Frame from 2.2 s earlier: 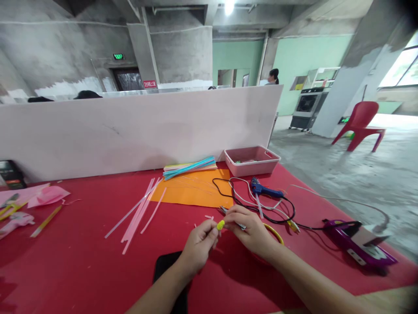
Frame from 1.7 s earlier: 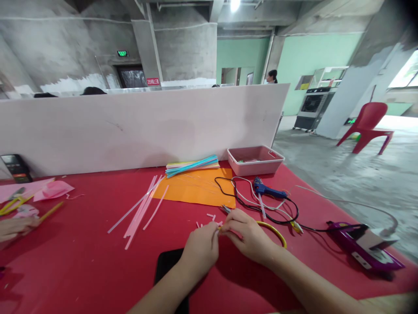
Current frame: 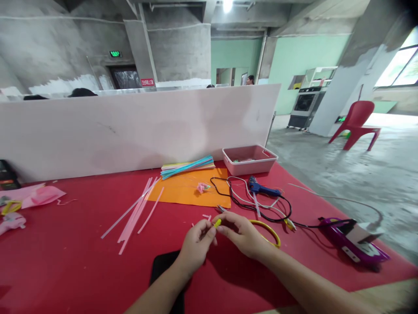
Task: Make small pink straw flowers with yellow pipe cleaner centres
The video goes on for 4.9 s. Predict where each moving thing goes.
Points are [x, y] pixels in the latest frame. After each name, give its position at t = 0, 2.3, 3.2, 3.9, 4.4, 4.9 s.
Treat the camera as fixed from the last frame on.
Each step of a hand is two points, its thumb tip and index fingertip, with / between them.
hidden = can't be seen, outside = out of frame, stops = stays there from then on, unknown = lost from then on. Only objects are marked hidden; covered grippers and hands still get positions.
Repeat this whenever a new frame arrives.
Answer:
yellow pipe cleaner flower centre: [217, 223] [214, 223] [211, 219] [225, 235] [229, 222] [221, 228]
left hand: [218, 225]/[213, 236] [215, 228]/[213, 236] [210, 222]/[211, 231] [221, 231]/[220, 251] [219, 225]/[219, 234] [219, 226]/[214, 227]

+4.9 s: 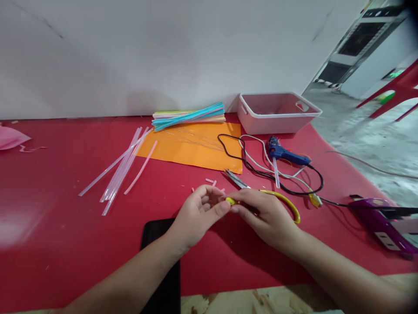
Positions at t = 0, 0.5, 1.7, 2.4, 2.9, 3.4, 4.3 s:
yellow pipe cleaner flower centre: [231, 201] [226, 203] [230, 205] [230, 213] [230, 202] [228, 206] [235, 198]
left hand: [230, 202]/[220, 197] [231, 207]/[228, 198] [229, 204]/[222, 205] [222, 213]/[229, 214] [230, 212]/[231, 201] [229, 206]/[229, 214] [174, 228]/[174, 204]
right hand: [231, 208]/[223, 201] [236, 210]/[218, 196] [234, 210]/[228, 207] [232, 210]/[235, 216] [236, 203]/[237, 209] [239, 209]/[230, 208] [241, 200]/[238, 204]

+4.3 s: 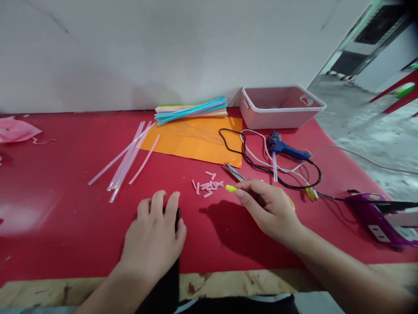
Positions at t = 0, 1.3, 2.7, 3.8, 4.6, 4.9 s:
yellow pipe cleaner flower centre: [231, 188] [229, 198] [207, 173] [212, 180] stops
blue hot glue gun: [283, 147] [283, 147] [291, 176] [266, 199] [262, 203] [265, 203]
left hand: [175, 215]/[175, 194] [234, 199]/[232, 202] [207, 176]/[205, 183] [208, 187]/[207, 191] stops
right hand: [236, 191]/[234, 195] [233, 210]/[238, 225] [263, 183]/[261, 180] [255, 197]/[254, 193] [255, 202]/[248, 191] [253, 200]/[249, 191]

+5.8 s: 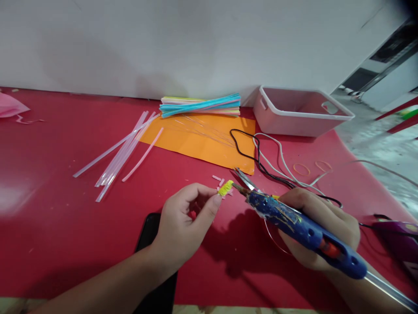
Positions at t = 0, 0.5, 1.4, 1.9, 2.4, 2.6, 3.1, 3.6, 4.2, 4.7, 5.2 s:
yellow pipe cleaner flower centre: [226, 188] [225, 187] [226, 187] [227, 188] [227, 188] [227, 189] [227, 190] [227, 190] [229, 188] [201, 165] [206, 168]
blue hot glue gun: [302, 229] [300, 229] [306, 228] [301, 230] [305, 231] [310, 226] [308, 230] [310, 231] [311, 230] [265, 201] [277, 199]
left hand: [217, 197]/[217, 202] [217, 196]/[218, 201] [216, 198]/[217, 200] [217, 198]/[218, 200] [217, 199]/[216, 199] [217, 199]/[217, 199] [215, 200]/[215, 203] [215, 200]/[214, 203] [218, 199]/[218, 198] [201, 176]/[198, 181] [210, 181]/[201, 182]
right hand: [282, 219]/[279, 215] [283, 220]/[281, 216] [284, 222]/[280, 213] [280, 223]/[280, 217] [285, 220]/[283, 216] [289, 219]/[288, 216] [288, 223]/[287, 217] [291, 224]/[291, 219] [289, 222]/[282, 211] [283, 209]/[266, 194] [270, 189]/[259, 184]

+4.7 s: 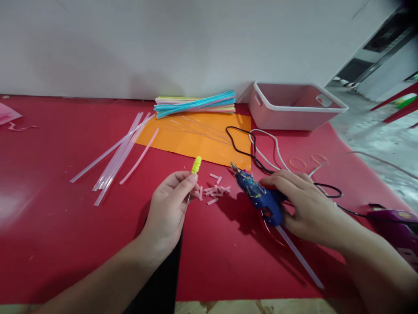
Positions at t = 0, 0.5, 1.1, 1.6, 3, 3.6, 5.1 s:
yellow pipe cleaner flower centre: [197, 165] [201, 168] [202, 169] [226, 191] [229, 196] [236, 205] [232, 213]
blue hot glue gun: [261, 197] [270, 194] [268, 191] stops
short pink straw piece: hidden hidden hidden [245, 188] [248, 203] [244, 209] [244, 211]
left hand: [196, 175]/[194, 181] [205, 180]/[197, 181] [207, 181]/[198, 183] [225, 199]/[217, 206] [225, 201]/[223, 203] [231, 209]/[230, 216] [230, 226]/[233, 212]
right hand: [280, 204]/[262, 190] [266, 185]/[255, 181] [232, 184]/[226, 187] [251, 188]/[250, 185] [251, 207]/[254, 206] [251, 208]/[249, 207] [251, 218]/[243, 216]

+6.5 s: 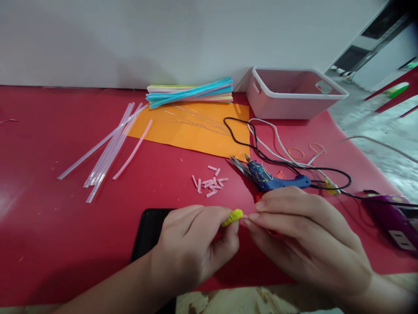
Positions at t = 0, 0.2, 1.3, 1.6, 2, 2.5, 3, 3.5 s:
yellow pipe cleaner flower centre: [233, 217] [232, 217] [220, 186] [211, 176] [214, 182] [217, 180] stops
blue hot glue gun: [270, 181] [270, 181] [270, 181] [270, 183] [324, 186] [301, 208] [295, 209] [299, 210]
short pink straw piece: [244, 217] [245, 216] [225, 189] [207, 171] [211, 176] [215, 173] [218, 173] [218, 174]
left hand: [233, 220]/[233, 220] [233, 219]/[232, 219] [219, 195]/[225, 197] [206, 173]/[218, 189] [212, 179]/[217, 199] [215, 180]/[225, 195] stops
right hand: [255, 221]/[253, 222] [254, 222]/[251, 220] [277, 190]/[268, 176] [289, 189]/[273, 175] [286, 184]/[285, 173] [279, 205]/[272, 196] [283, 211]/[270, 197] [284, 209]/[276, 200]

